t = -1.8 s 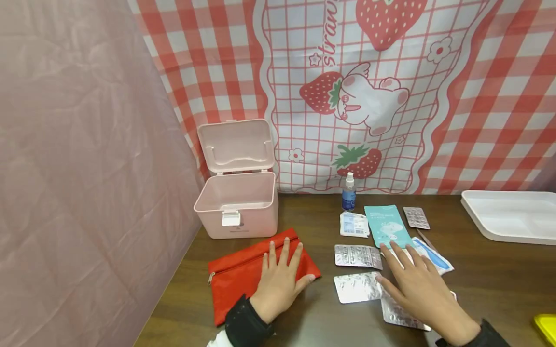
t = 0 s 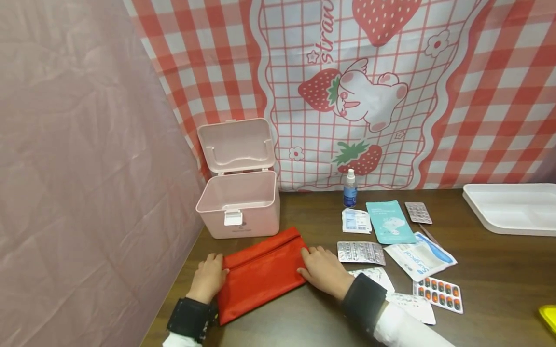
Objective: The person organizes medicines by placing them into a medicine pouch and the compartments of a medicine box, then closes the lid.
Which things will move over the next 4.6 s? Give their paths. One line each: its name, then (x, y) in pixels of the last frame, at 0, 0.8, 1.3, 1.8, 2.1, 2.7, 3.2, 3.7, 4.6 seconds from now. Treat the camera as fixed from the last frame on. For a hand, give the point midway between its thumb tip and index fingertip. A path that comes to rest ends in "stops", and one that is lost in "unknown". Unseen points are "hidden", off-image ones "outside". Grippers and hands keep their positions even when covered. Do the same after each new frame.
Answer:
red zippered medicine pouch: (263, 274) (265, 275) (269, 271) (274, 262) (278, 259) (281, 256) (283, 259) stops
left hand: (231, 263) (232, 262) (232, 258) (235, 250) (237, 250) (241, 250) (243, 254) stops
right hand: (307, 262) (308, 256) (316, 250) (324, 241) (327, 237) (329, 235) (332, 238) (313, 247) (296, 253)

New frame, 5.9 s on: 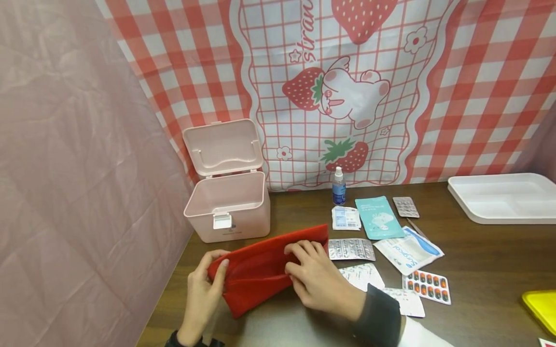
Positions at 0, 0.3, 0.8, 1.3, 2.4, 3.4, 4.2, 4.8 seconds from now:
silver foil blister pack: (361, 277) (361, 277) (361, 277) (361, 277) (350, 280) (349, 282) (302, 254) (275, 256)
right hand: (295, 274) (297, 277) (303, 277) (323, 257) (356, 275) (357, 273) (317, 247) (289, 249)

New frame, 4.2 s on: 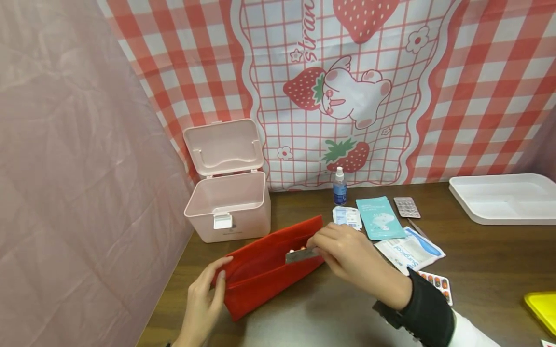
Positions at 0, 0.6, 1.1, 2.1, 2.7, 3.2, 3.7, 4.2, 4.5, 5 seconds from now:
silver foil blister pack: (303, 254) (276, 256) (280, 266) hidden hidden hidden hidden hidden hidden hidden
silver foil blister pack: (400, 301) (400, 301) (400, 301) (400, 301) (400, 301) (390, 300) (392, 300) (393, 301) (387, 293) (355, 269)
right hand: (318, 247) (290, 249) (296, 260) (298, 261) (349, 262) (392, 296) (401, 304) (400, 301) (394, 293) (360, 266)

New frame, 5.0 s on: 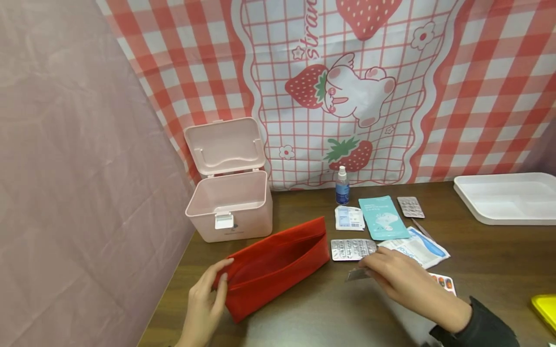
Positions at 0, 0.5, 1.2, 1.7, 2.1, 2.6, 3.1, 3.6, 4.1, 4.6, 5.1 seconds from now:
silver foil blister pack: (360, 273) (313, 251) (282, 256) (283, 258) (290, 269) (290, 271) (291, 267) (295, 260) stops
right hand: (363, 268) (323, 248) (290, 251) (294, 252) (298, 257) (298, 258) (298, 256) (309, 244) (342, 232) (356, 241) (355, 247)

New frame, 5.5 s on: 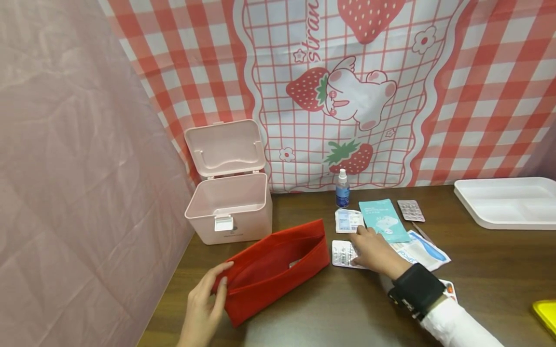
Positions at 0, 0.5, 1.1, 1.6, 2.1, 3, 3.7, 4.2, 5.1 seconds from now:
silver foil blister pack: (347, 254) (347, 258) (346, 260) (323, 260) (284, 254) (282, 273) stops
right hand: (356, 253) (358, 252) (358, 251) (336, 246) (296, 244) (299, 260) (302, 263) (299, 264) (359, 253)

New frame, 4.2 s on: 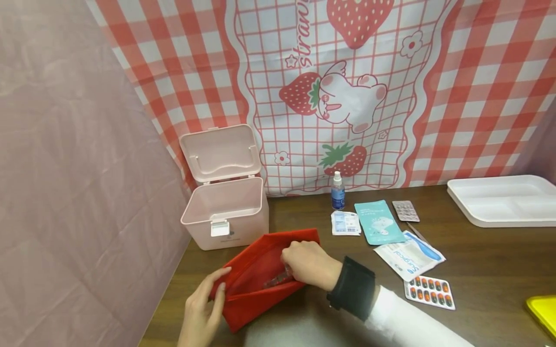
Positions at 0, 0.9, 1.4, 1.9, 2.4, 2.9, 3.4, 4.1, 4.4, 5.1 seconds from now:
blister pack of orange capsules: (430, 292) (430, 292) (430, 292) (422, 292) (415, 292) (412, 295) (405, 294) (342, 251) (306, 244) (271, 257)
right hand: (295, 266) (354, 254) (414, 275) unknown

